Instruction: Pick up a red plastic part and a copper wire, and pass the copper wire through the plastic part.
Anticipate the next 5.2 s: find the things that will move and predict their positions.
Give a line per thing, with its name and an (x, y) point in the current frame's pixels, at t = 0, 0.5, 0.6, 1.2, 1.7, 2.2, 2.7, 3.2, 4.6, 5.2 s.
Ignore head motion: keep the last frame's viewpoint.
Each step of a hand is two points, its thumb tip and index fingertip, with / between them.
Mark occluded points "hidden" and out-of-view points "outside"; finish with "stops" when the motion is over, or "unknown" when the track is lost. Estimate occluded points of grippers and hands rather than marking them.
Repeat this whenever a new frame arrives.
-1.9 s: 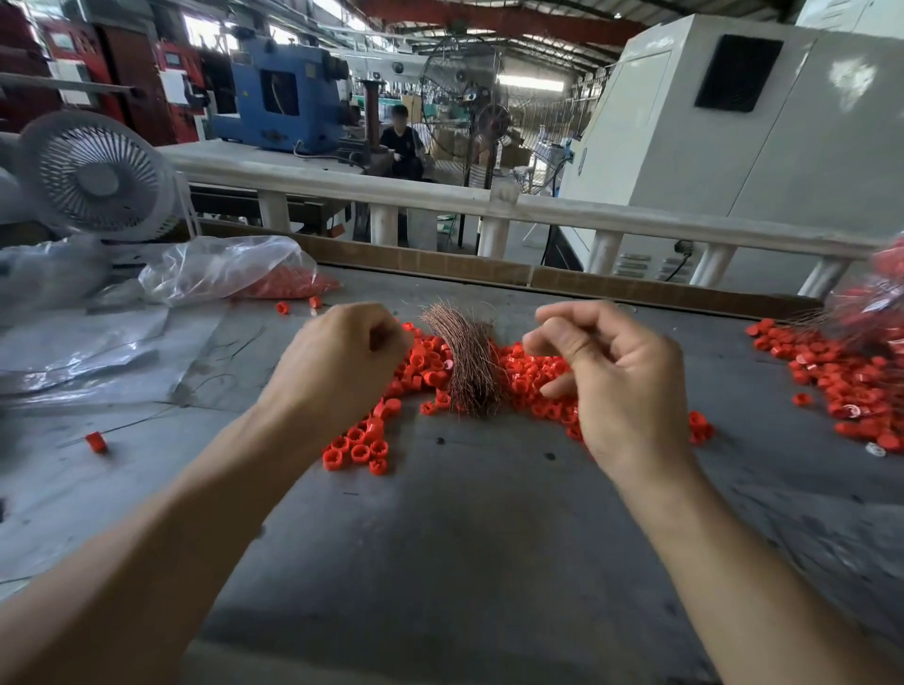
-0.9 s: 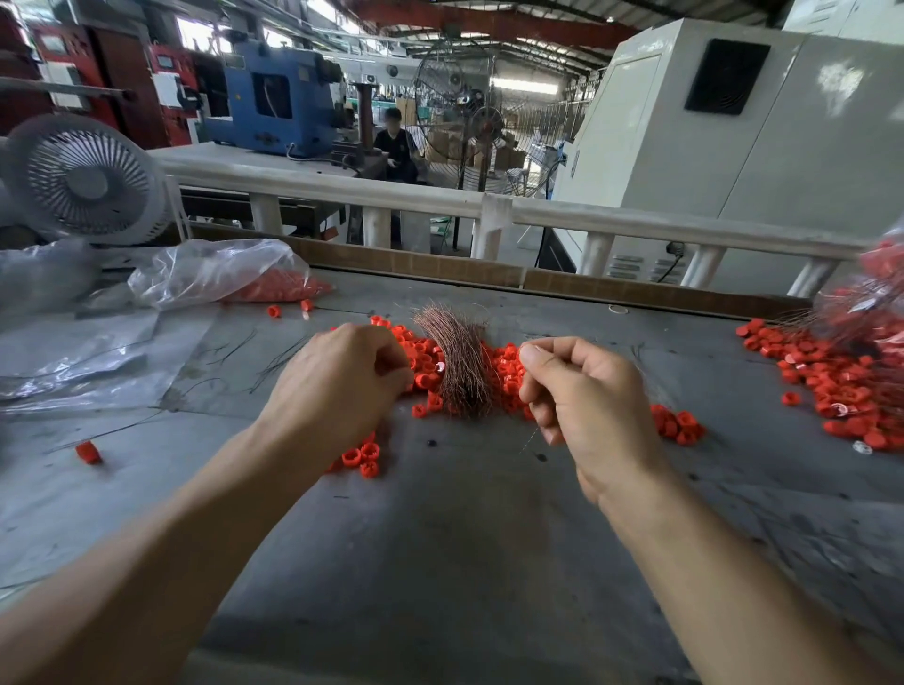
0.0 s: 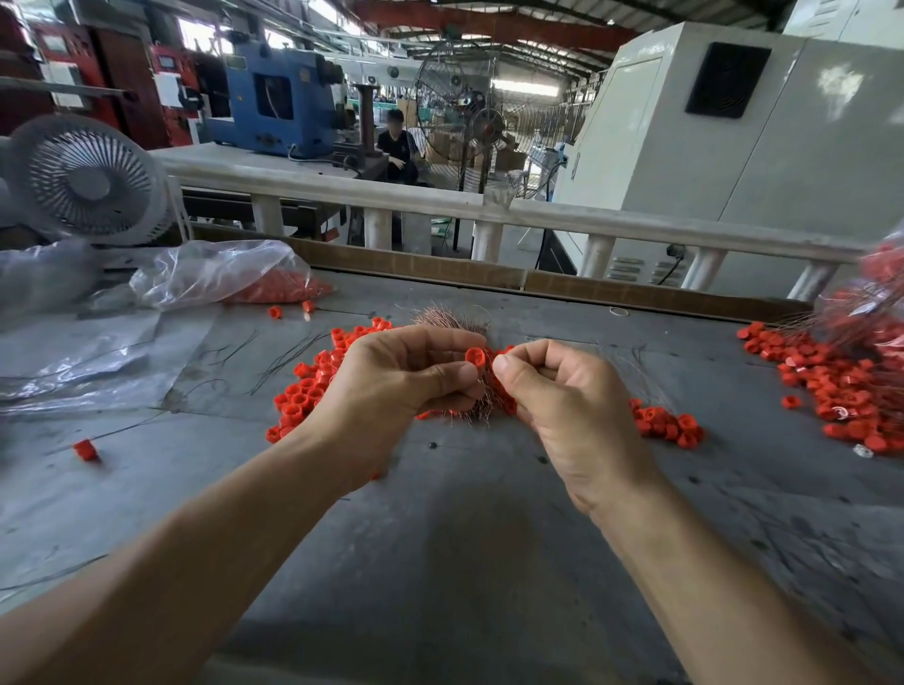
thin copper wire: (493, 370) (488, 371) (486, 373) (483, 374) (485, 378) (484, 378) (485, 379) (477, 386) (474, 389) (480, 394)
left hand: (470, 375)/(478, 350) (463, 376)/(481, 351) (463, 375)/(484, 351) (459, 375)/(488, 353) (461, 370)/(487, 350) (454, 372)/(485, 354) (453, 369)/(476, 355) (457, 363)/(476, 351) (450, 369)/(468, 358) (456, 370)/(475, 358)
right hand: (496, 357)/(492, 365) (487, 360)/(488, 365) (482, 363)/(487, 376) (483, 370)/(487, 384) (486, 375)/(490, 388) (485, 374)/(485, 385) (499, 373)/(479, 371) (490, 391)/(469, 365) (543, 391)/(543, 399) (502, 376)/(498, 363)

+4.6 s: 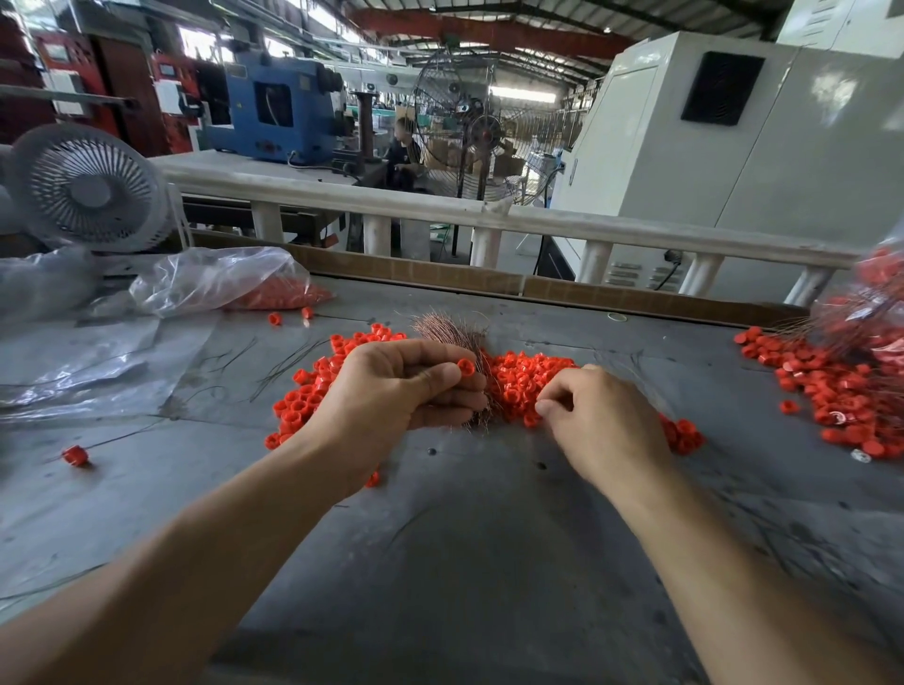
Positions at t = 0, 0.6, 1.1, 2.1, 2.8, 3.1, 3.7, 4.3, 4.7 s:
red plastic cap: (465, 367) (469, 369) (474, 373) (473, 370) (476, 372) (475, 371) (478, 371) (633, 364) (641, 421)
small red plastic insert: hidden (497, 373) (484, 370) (477, 370) (479, 372) (478, 371) (481, 371) (635, 364) (641, 421)
left hand: (449, 376)/(467, 364) (455, 377)/(474, 364) (465, 381)/(478, 369) (459, 372)/(479, 375) (459, 371)/(480, 385) (460, 367)/(476, 384) (455, 372)/(467, 375) (450, 377)/(460, 380) (444, 381)/(454, 383)
right hand: (542, 397)/(541, 405) (500, 382)/(496, 370) (486, 378)/(488, 376) (475, 387)/(474, 364) (479, 376)/(489, 378) (473, 375)/(485, 376) (475, 378)/(474, 363) (621, 363)/(632, 360) (633, 409)/(653, 415)

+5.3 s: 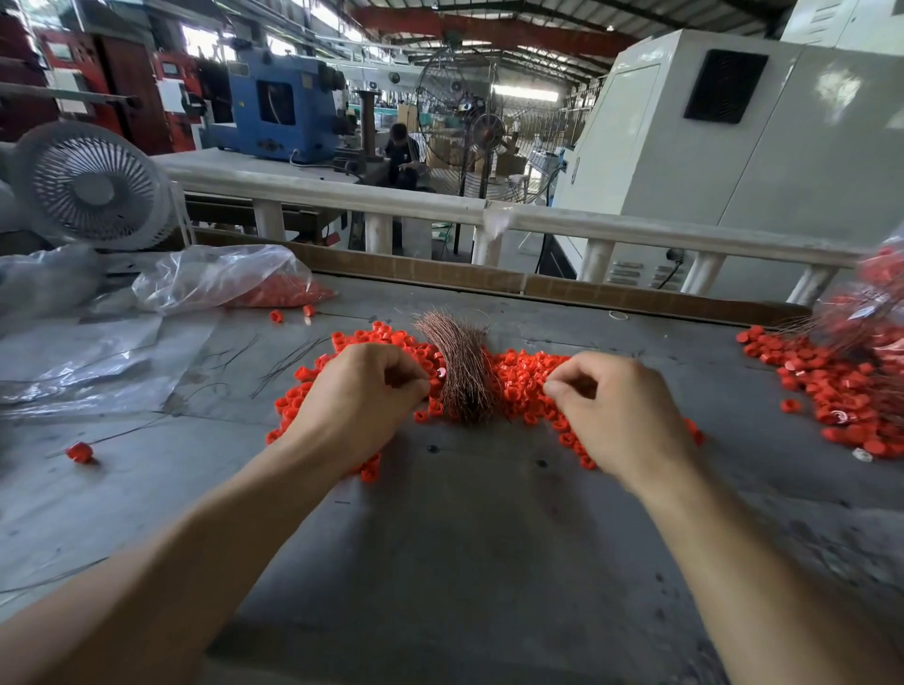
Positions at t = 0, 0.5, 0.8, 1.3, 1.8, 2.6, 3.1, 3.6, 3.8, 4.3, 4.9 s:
thin copper wire: hidden hidden (477, 370) (480, 369) (476, 374) (533, 398) (533, 433) (536, 433) (533, 436) (525, 411) (511, 379)
left hand: (424, 387)/(427, 394) (427, 381)/(418, 393) (465, 369)/(463, 375) (468, 361)/(467, 372) (465, 360)/(466, 366) (425, 389)/(425, 390) (425, 401)/(438, 399) (438, 414)/(427, 400) (442, 421)/(440, 410) (468, 430)/(485, 415) (468, 387)/(479, 361)
right hand: (548, 385)/(549, 392) (508, 393)/(510, 401) (483, 383)/(475, 355) (489, 367)/(487, 356) (479, 383)/(482, 386) (518, 346)/(506, 350) (524, 343)/(506, 351) (504, 370)/(501, 377) (502, 374)/(503, 384) (504, 373)/(510, 386) (517, 358)/(501, 374)

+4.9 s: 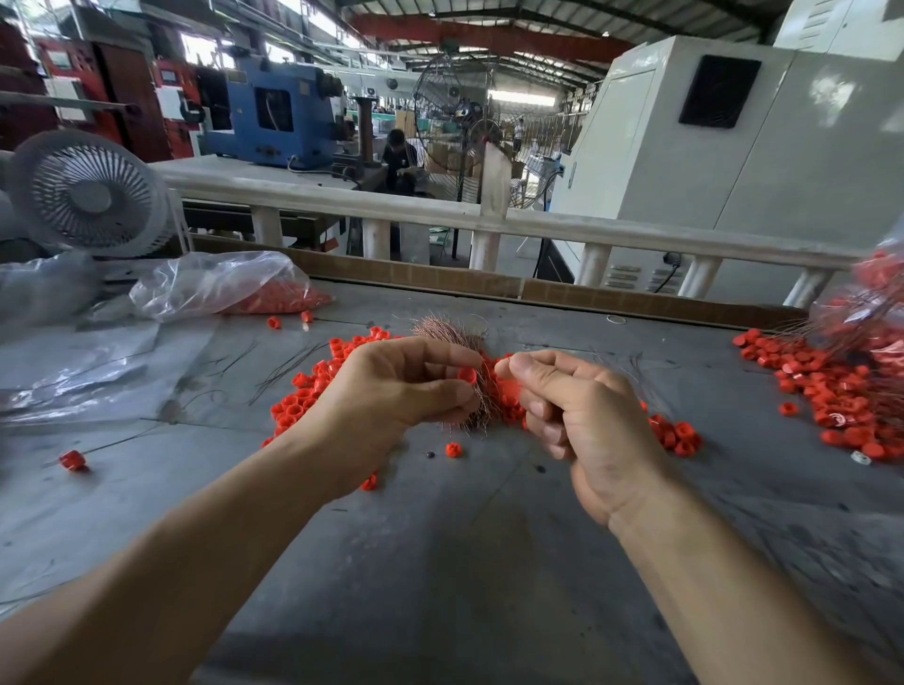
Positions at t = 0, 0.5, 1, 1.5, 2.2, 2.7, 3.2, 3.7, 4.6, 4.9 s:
thin copper wire: (508, 384) (496, 378) (489, 381) (487, 382) (488, 381) (490, 376) (483, 386) (473, 391) (486, 399) (496, 406)
red plastic cap: (468, 374) (472, 372) (475, 374) (477, 372) (480, 368) (476, 362) (474, 351) (462, 339) (473, 351) (478, 355)
small red plastic insert: (453, 451) (453, 451) (453, 451) (453, 451) (453, 451) (453, 451) (453, 451) (453, 451) (493, 378) (508, 352)
left hand: (466, 393)/(476, 367) (467, 387)/(487, 362) (457, 380)/(493, 364) (459, 377)/(485, 369) (462, 366)/(488, 356) (461, 367)/(486, 358) (461, 350)/(485, 346) (449, 338)/(483, 341) (461, 348)/(491, 352) (463, 354)/(490, 353)
right hand: (515, 363)/(499, 379) (501, 367)/(503, 379) (492, 381)/(495, 387) (482, 382)/(484, 384) (491, 381)/(493, 389) (503, 368)/(495, 382) (491, 382)/(469, 382) (481, 406)/(480, 431) (486, 393)/(493, 394) (508, 361)/(505, 347)

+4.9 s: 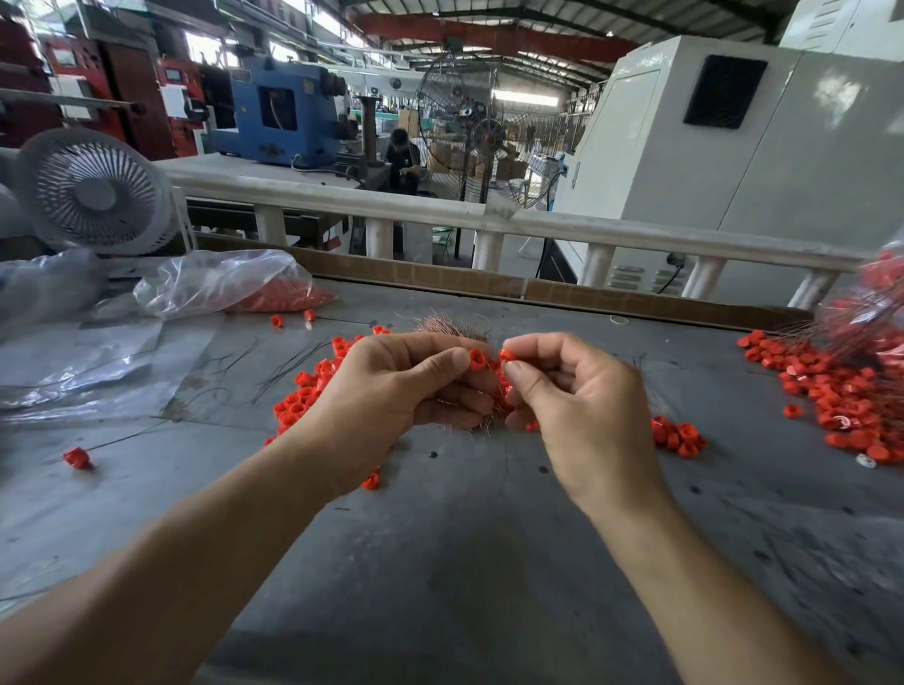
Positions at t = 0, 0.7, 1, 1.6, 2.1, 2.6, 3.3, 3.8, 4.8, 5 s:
thin copper wire: (494, 410) (502, 427) (501, 425) (497, 430) (494, 431) (483, 420) (485, 416) (485, 418) (479, 419) (473, 421)
small red plastic insert: (506, 356) (491, 359) (492, 356) (484, 363) (484, 368) (483, 369) (480, 365) (482, 367) (475, 368) (474, 368)
left hand: (461, 358)/(488, 356) (468, 369)/(493, 370) (465, 364)/(492, 364) (468, 371)/(491, 367) (467, 371)/(489, 369) (468, 367)/(489, 376) (468, 367)/(491, 374) (471, 370)/(490, 367) (463, 371)/(486, 368) (463, 368)/(483, 373)
right hand: (507, 364)/(503, 351) (497, 364)/(490, 355) (498, 361)/(498, 357) (488, 368)/(492, 372) (479, 386)/(488, 374) (483, 388)/(485, 369) (492, 374)/(483, 356) (490, 378)/(482, 361) (487, 378)/(476, 363) (471, 388)/(471, 368)

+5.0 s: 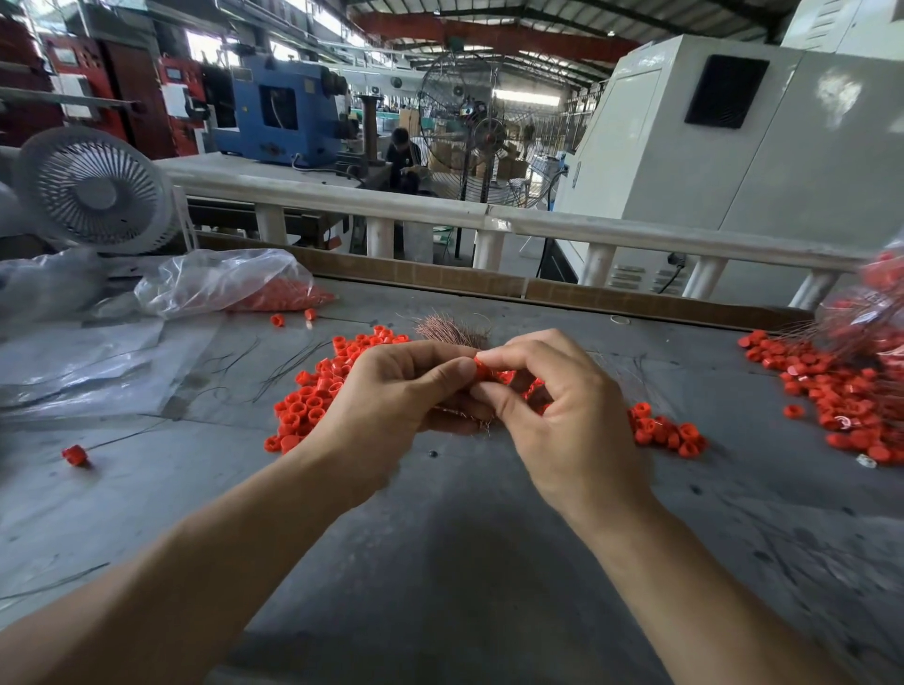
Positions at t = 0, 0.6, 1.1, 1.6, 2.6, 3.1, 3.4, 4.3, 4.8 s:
thin copper wire: (480, 418) (478, 417) (477, 416) (470, 406) (440, 325) (429, 322) (423, 330) hidden hidden
red plastic cap: (480, 367) (485, 365) (491, 367) (481, 361) (477, 380) hidden hidden (526, 367) (646, 414)
small red plastic insert: (482, 366) (486, 365) (492, 367) (482, 361) (478, 380) hidden hidden (528, 367) (646, 414)
left hand: (470, 366)/(490, 370) (474, 359)/(496, 370) (475, 363)/(495, 370) (475, 353)/(487, 367) (455, 367)/(462, 368) (451, 361)/(450, 359) (437, 348)/(435, 353) (414, 330)/(418, 334) (416, 353)/(423, 358)
right hand: (478, 386)/(478, 365) (487, 369)/(490, 364) (495, 368)/(497, 372) (485, 362)/(484, 349) (466, 390)/(463, 371) (469, 393)/(461, 379) (478, 399)/(468, 383) (532, 372)/(529, 364) (659, 408)/(655, 413)

